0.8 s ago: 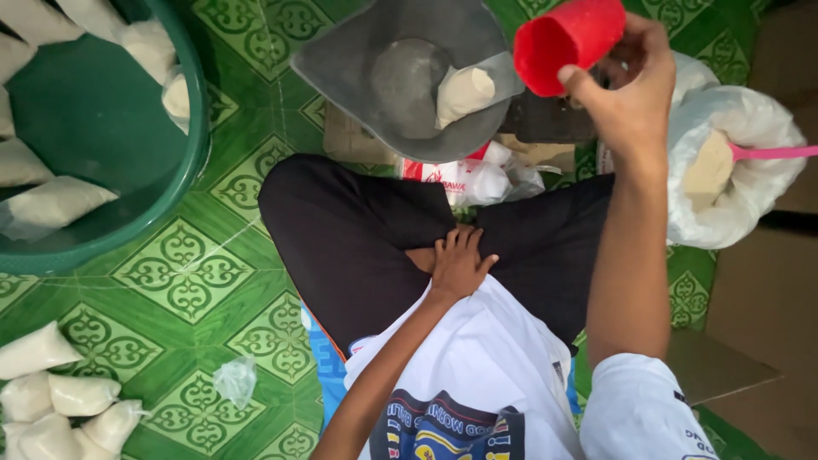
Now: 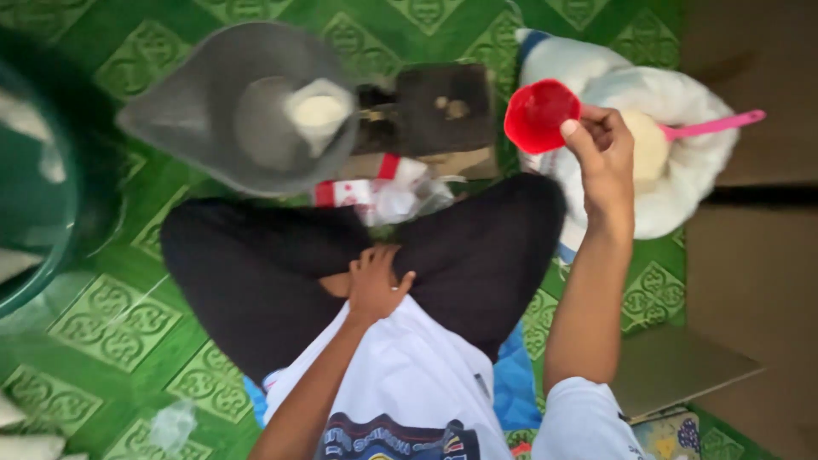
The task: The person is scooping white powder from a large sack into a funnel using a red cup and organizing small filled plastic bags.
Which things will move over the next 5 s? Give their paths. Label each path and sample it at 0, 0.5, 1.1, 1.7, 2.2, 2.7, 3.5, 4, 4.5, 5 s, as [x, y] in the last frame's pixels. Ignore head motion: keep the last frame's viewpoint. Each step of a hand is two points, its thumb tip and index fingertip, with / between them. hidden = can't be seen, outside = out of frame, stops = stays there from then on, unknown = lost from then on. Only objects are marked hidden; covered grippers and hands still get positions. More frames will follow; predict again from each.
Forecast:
red plastic cup: [542, 116] [679, 145] [640, 142] [651, 148] [660, 145] [674, 145] [577, 96] [415, 73] [358, 69] [347, 70]
right hand: [565, 122]/[576, 110] [664, 152]/[708, 146] [619, 145]/[660, 145] [634, 144]/[669, 153] [678, 147]/[668, 155] [694, 150]/[690, 145] [600, 94]/[608, 84] [420, 86]/[443, 47] [362, 94]/[391, 37] [351, 102]/[377, 39]

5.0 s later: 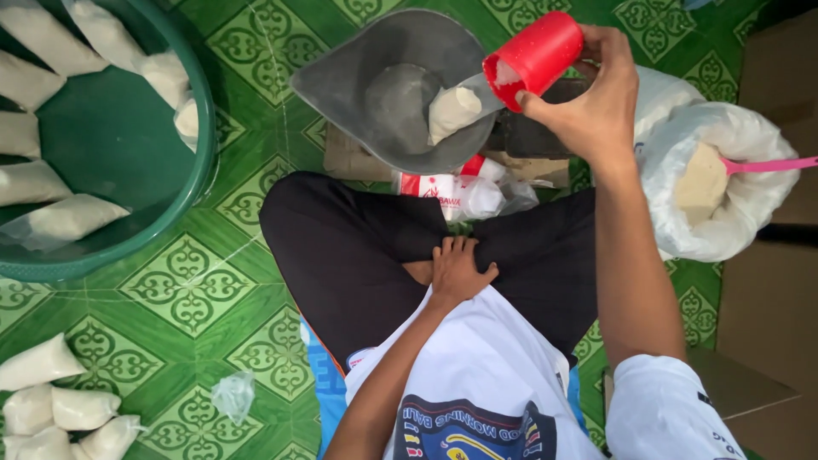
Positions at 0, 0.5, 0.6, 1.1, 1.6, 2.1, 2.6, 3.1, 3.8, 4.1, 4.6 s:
right hand: [526, 91]/[575, 36] [519, 92]/[571, 34] [515, 90]/[570, 32] [518, 90]/[571, 33] [516, 91]/[567, 34] [516, 95]/[567, 36] [510, 95]/[562, 35] [510, 92]/[562, 32] [509, 92]/[560, 34] [504, 91]/[558, 35] [513, 90]/[573, 38]

